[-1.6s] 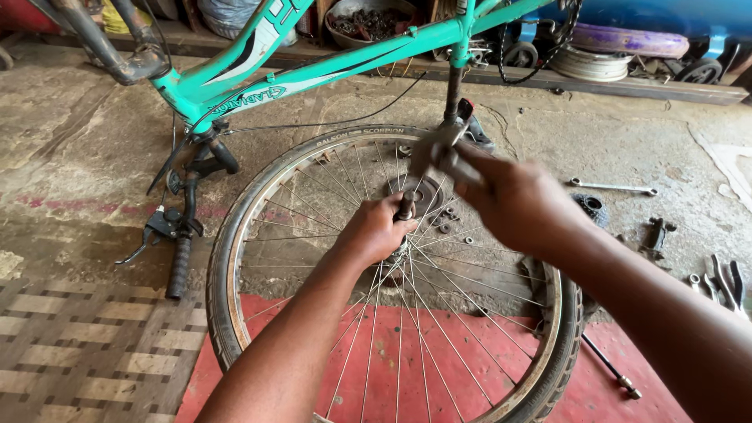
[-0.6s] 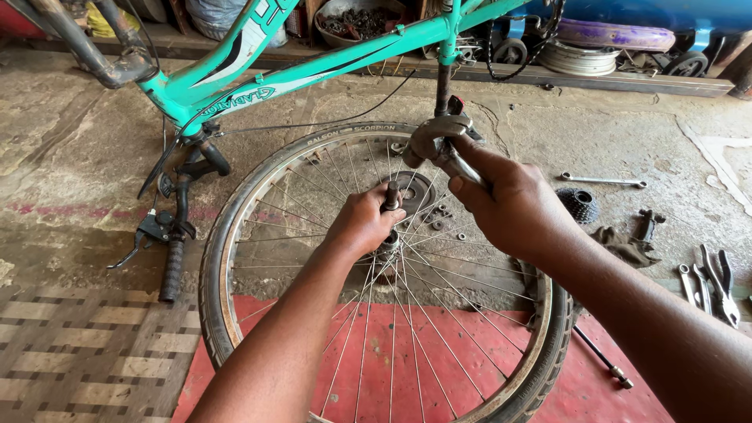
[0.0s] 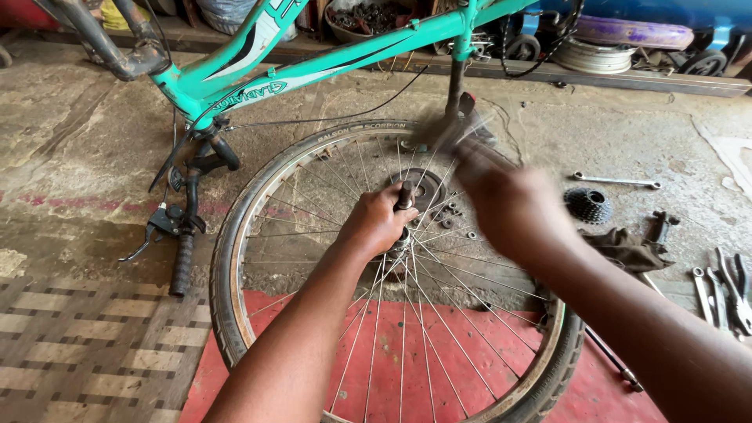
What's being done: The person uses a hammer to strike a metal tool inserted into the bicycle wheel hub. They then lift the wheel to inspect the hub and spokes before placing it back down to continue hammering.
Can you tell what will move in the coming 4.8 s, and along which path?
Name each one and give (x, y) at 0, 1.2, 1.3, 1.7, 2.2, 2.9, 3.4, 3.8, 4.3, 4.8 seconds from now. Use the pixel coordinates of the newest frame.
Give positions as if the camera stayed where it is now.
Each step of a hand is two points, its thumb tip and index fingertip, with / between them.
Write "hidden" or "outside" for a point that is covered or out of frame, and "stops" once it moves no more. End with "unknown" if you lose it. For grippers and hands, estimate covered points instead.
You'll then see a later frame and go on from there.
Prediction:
steel claw hammer: (468, 148) (448, 182) (463, 177) (482, 162) (457, 175) (475, 179) (463, 169) (481, 131) (483, 164) (482, 136)
left hand: (417, 210)/(411, 198) (416, 219)/(406, 211) (415, 217)/(404, 210) (418, 219)/(408, 211) (422, 221)/(411, 214) (413, 214)/(405, 206) (416, 213)/(406, 205) (417, 212)/(409, 203) (419, 217)/(408, 208) (420, 214)/(412, 203)
right hand: (461, 168)/(460, 149) (445, 199)/(444, 168) (463, 195)/(463, 164) (486, 183)/(487, 145) (458, 193)/(456, 163) (476, 199)/(480, 162) (466, 189)/(469, 149) (473, 154)/(478, 113) (481, 182)/(483, 142) (472, 150)/(476, 112)

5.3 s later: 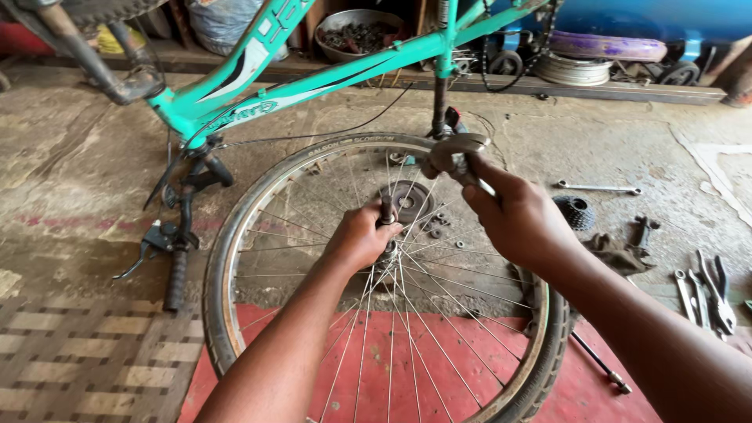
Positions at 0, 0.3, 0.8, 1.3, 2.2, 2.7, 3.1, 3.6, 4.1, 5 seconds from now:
steel claw hammer: (468, 174) (435, 187) (437, 192) (457, 185) (444, 187) (440, 172) (426, 189) (457, 202) (606, 308) (574, 317)
metal punch rod: (388, 213) (393, 216) (394, 216) (389, 212) (385, 211) (384, 215) (389, 216) (385, 214) (185, 260) (175, 379)
left hand: (400, 227)/(391, 219) (407, 228)/(396, 224) (407, 226)/(400, 217) (403, 222)/(395, 215) (399, 222)/(388, 216) (398, 225)/(389, 220) (402, 227)/(393, 218) (400, 220)/(390, 217) (196, 271)/(179, 267) (376, 246)/(366, 241)
right hand: (467, 190)/(470, 153) (430, 200)/(427, 168) (445, 212)/(442, 182) (458, 203)/(460, 168) (451, 204)/(447, 181) (440, 185)/(441, 149) (422, 198)/(421, 166) (463, 214)/(465, 194) (588, 314)/(613, 311) (383, 245)/(390, 239)

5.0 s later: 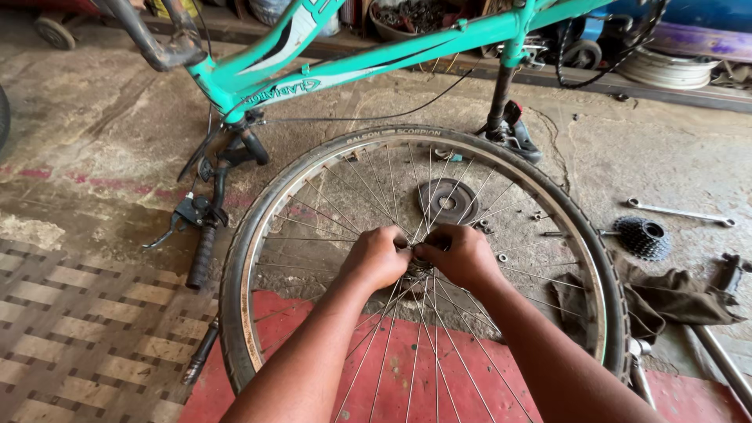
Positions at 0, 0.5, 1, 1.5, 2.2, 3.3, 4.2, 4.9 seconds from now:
spoked bicycle wheel with Ralson tyre: (416, 262) (416, 262) (416, 262) (417, 259) (513, 133) (534, 113) (560, 121) (498, 139)
left hand: (414, 250)/(404, 242) (412, 244)/(406, 242) (409, 243)/(404, 241) (270, 232)/(226, 220) outside outside outside unknown
right hand: (422, 250)/(430, 243) (426, 243)/(428, 246) (420, 242)/(420, 235) (444, 264)/(456, 249) (476, 195)/(513, 164) (530, 183)/(498, 157) (523, 194)/(499, 176) (502, 134)/(516, 103)

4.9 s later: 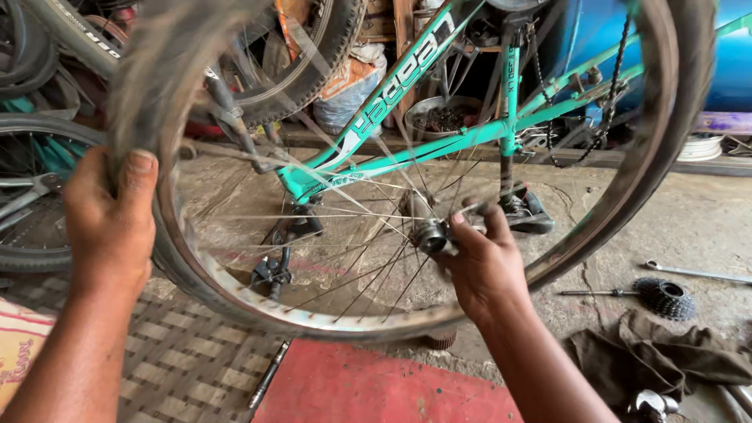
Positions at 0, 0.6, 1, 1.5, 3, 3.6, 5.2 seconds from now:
spoked bicycle wheel with Ralson tyre: (423, 223) (433, 203) (447, 229) (454, 223) (453, 222) (448, 218) (490, 192)
left hand: (145, 152)/(142, 165) (218, 121)/(173, 114) (245, 155)/(204, 140) (266, 142)/(226, 121) (261, 150)/(227, 133) (254, 154)/(221, 133) (553, 114)/(525, 92)
right hand: (456, 219)/(467, 200) (437, 220)/(433, 196) (520, 206)/(513, 197) (481, 265)/(466, 246) (485, 260)/(481, 249) (467, 264)/(464, 244) (723, 369)/(730, 377)

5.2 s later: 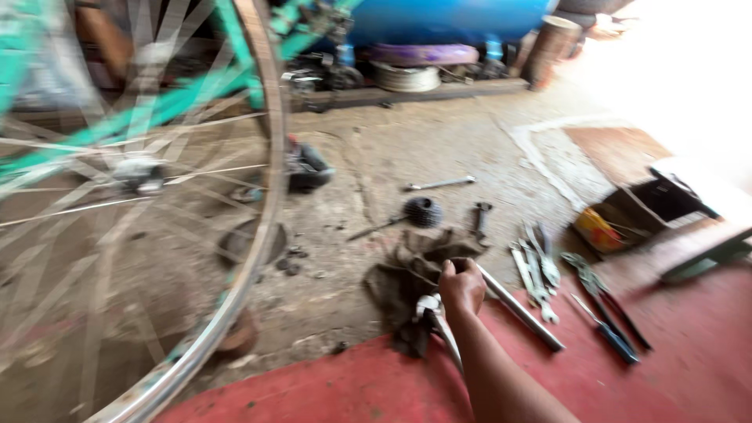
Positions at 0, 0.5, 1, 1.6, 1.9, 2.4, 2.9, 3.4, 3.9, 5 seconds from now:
spoked bicycle wheel with Ralson tyre: (139, 176) (140, 176) (142, 176) outside outside outside outside outside outside outside
blue-handled screwdriver: (609, 334) (625, 347) (534, 247) (219, 242) (186, 249) (216, 256) (244, 249) hidden hidden hidden
right hand: (448, 261)/(453, 264) (580, 332)/(598, 310) (521, 263)/(524, 256) (229, 199)/(223, 196) (205, 204)/(209, 214) (221, 204)/(195, 204) (215, 210)/(223, 206) (230, 204)/(228, 208) (228, 214)/(232, 212) (183, 209)/(178, 211)

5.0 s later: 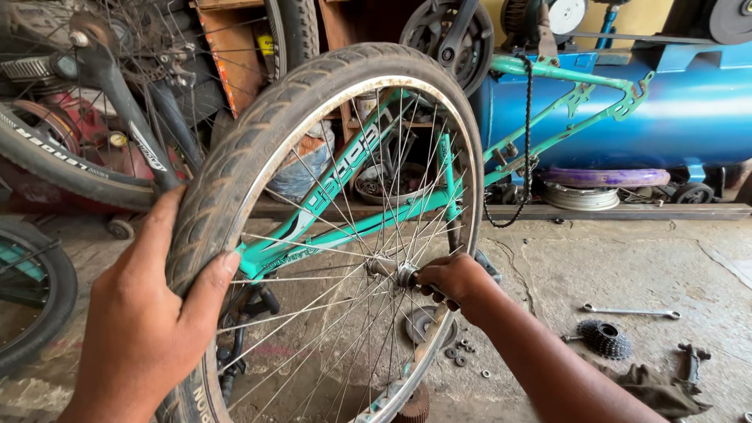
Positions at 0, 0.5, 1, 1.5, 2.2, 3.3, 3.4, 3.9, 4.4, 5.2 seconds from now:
spoked bicycle wheel with Ralson tyre: (392, 271) (396, 273) (406, 246) (409, 302) (408, 319) (388, 307) (384, 305) (394, 308) stops
blue-handled screwdriver: hidden (474, 320) (496, 295) (537, 341) (434, 325) (459, 271) (470, 280) (517, 322) (472, 323) (508, 327)
left hand: (228, 255)/(182, 189) (239, 260)/(189, 180) (310, 280)/(270, 222) (234, 263)/(188, 209) (176, 298)/(119, 302) (166, 274)/(118, 281) (156, 273)/(111, 286) (171, 267)/(128, 279) (181, 268)/(137, 268) (180, 271)/(139, 280)
right hand: (422, 277)/(416, 277) (427, 275)/(426, 281) (434, 237)/(438, 251) (490, 269)/(486, 281) (464, 255)/(454, 257) (421, 232)/(414, 225) (431, 270)/(418, 260) (430, 312)/(421, 305) (422, 324)/(413, 316) (423, 338)/(419, 336)

